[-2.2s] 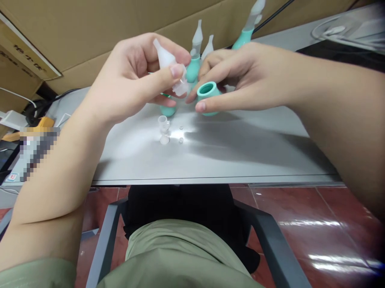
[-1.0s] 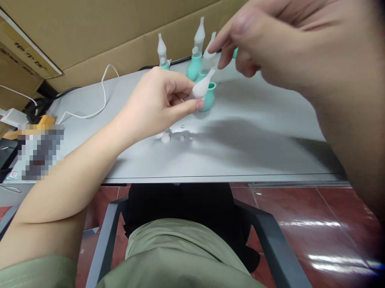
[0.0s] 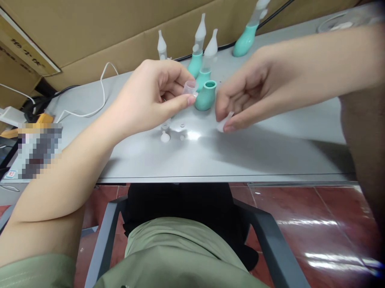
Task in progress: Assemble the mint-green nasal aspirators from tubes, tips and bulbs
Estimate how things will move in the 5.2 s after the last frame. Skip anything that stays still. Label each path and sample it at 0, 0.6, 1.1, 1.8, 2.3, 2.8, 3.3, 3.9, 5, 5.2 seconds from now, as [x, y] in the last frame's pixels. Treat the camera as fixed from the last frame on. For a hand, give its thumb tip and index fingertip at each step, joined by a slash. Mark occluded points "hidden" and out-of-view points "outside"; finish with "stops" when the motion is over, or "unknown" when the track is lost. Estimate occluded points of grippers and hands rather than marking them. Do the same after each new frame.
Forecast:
white pointed tip: [224, 123] [219, 136] stops
clear connector tube: [190, 90] [193, 90] [193, 79] [193, 88] [192, 81] [194, 88] [195, 86] [194, 83] [207, 102] [207, 102]
small clear ring cap: hidden [202, 88] [201, 85] [198, 80] [200, 80] [202, 79] [203, 77] [201, 76] [218, 103] [219, 101]
left hand: [213, 103]/[192, 95] [221, 110]/[193, 97] [240, 81]/[190, 86] [215, 95]/[198, 91] [218, 83]/[197, 86] [219, 92]/[199, 89] [235, 83]/[196, 90] [232, 85]/[196, 86] [210, 109]/[204, 109] [210, 109]/[202, 109]
right hand: [216, 133]/[217, 121] [196, 92]/[203, 86] [173, 77]/[205, 75] [186, 81]/[202, 92] [184, 78]/[205, 82] [187, 86]/[207, 91] [181, 93]/[205, 82] [182, 76]/[207, 84] [205, 109]/[222, 108] [203, 104]/[222, 105]

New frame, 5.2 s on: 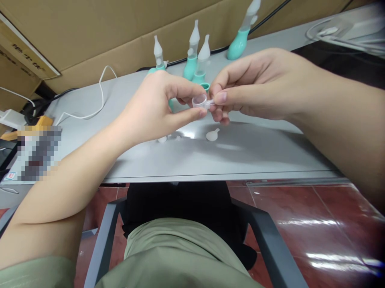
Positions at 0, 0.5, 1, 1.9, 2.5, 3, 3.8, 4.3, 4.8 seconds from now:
white pointed tip: [212, 135] [212, 135] [212, 135] [212, 136] [216, 103] [206, 92] [203, 106] [202, 100] [204, 104]
clear connector tube: [200, 103] [197, 109] [201, 112] [199, 118] [198, 124] stops
small clear ring cap: [211, 102] [217, 98] [210, 119] hidden hidden [211, 124] stops
left hand: [204, 110]/[196, 110] [198, 113]/[195, 115] [197, 115]/[199, 111] [204, 107]/[215, 106] [220, 114]/[228, 99] [227, 100]/[202, 100] [228, 115]/[200, 120] [219, 110]/[191, 110] [227, 121]/[190, 118]
right hand: [197, 106]/[215, 106] [207, 99]/[215, 98] [215, 117]/[211, 117] [213, 138]/[213, 126] [199, 116]/[210, 102] [199, 98]/[212, 88] [199, 110]/[208, 104] [197, 103]/[203, 98] [210, 109]/[206, 103]

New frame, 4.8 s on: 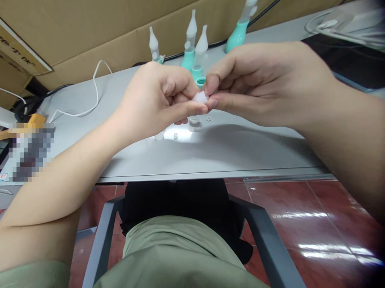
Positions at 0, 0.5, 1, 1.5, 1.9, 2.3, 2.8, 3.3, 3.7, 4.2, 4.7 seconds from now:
white pointed tip: [200, 98] [202, 84] [201, 83] [202, 93] [204, 92] [202, 95] [205, 100] [201, 123] [202, 133] stops
small translucent valve: hidden hidden hidden hidden [211, 91] [207, 94] [209, 117] [210, 126] [210, 130] [210, 130] hidden
left hand: [224, 116]/[187, 114] [236, 93]/[202, 99] [239, 86]/[207, 98] [232, 104]/[202, 108] [231, 101]/[206, 108] [225, 102]/[215, 106] [220, 108]/[207, 118] [199, 126]/[197, 130] [194, 132]/[194, 137] [197, 129]/[199, 128] [203, 108]/[198, 117]
right hand: [206, 103]/[203, 98] [199, 86]/[193, 77] [191, 81]/[198, 87] [202, 106]/[205, 94] [206, 104]/[217, 91] [205, 98]/[213, 97] [197, 108]/[211, 99] unknown

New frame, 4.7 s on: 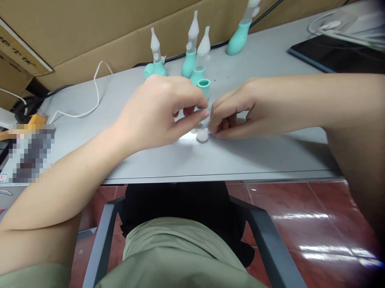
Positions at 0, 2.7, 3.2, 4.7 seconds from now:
mint-green bulb: [197, 75] [222, 43] [217, 63] [132, 103]
white pointed tip: [205, 42] outside outside [148, 72]
clear connector tube: [202, 60] [259, 4] [252, 31] [149, 95]
left hand: [205, 110]/[199, 119] [238, 46]/[207, 68] [237, 77]/[229, 89] [136, 110]/[136, 99]

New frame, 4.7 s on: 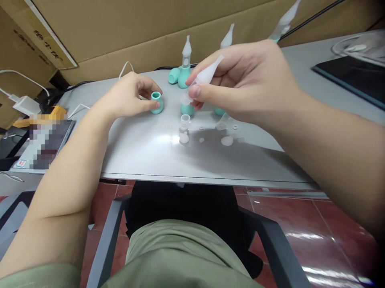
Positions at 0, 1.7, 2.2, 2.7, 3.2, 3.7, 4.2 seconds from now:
white pointed tip: [208, 73] [177, 101] [161, 124] [151, 138] stops
clear connector tube: [189, 96] [165, 107] [145, 98] [146, 101] [152, 99] [151, 104] [152, 100]
small clear ring cap: hidden hidden hidden [153, 100] [159, 93] [159, 98] [159, 95]
right hand: [176, 102]/[192, 91] [166, 106]/[174, 105] [165, 133]/[163, 138] [150, 109]/[155, 110] [147, 100]/[162, 101] [154, 104]/[168, 104] [147, 101]/[164, 98]

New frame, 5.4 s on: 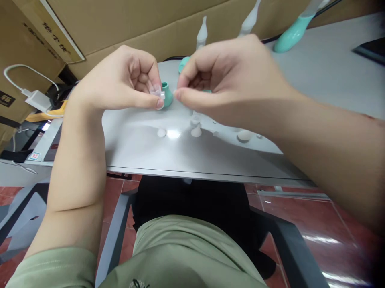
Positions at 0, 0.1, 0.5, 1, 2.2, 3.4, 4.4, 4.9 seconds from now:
white pointed tip: [161, 132] [161, 132] [161, 132] [161, 132] [182, 57] [182, 70] [176, 71] [171, 83]
clear connector tube: [158, 97] [155, 98] [159, 113] stops
small clear ring cap: [175, 94] [173, 106] [171, 118] [170, 108] hidden hidden hidden [173, 118]
left hand: [165, 114]/[158, 97] [158, 113]/[154, 102] [158, 119]/[161, 115] [156, 119]/[158, 109] [188, 65]/[168, 71] [208, 84]/[190, 77] [187, 89]/[183, 79] [178, 93]/[176, 84]
right hand: [176, 95]/[182, 98] [177, 106]/[179, 109] [175, 118]/[170, 116] [163, 106]/[167, 108] [159, 81]/[194, 62] [162, 96]/[192, 86] [160, 82]/[181, 81] [165, 87]/[181, 86]

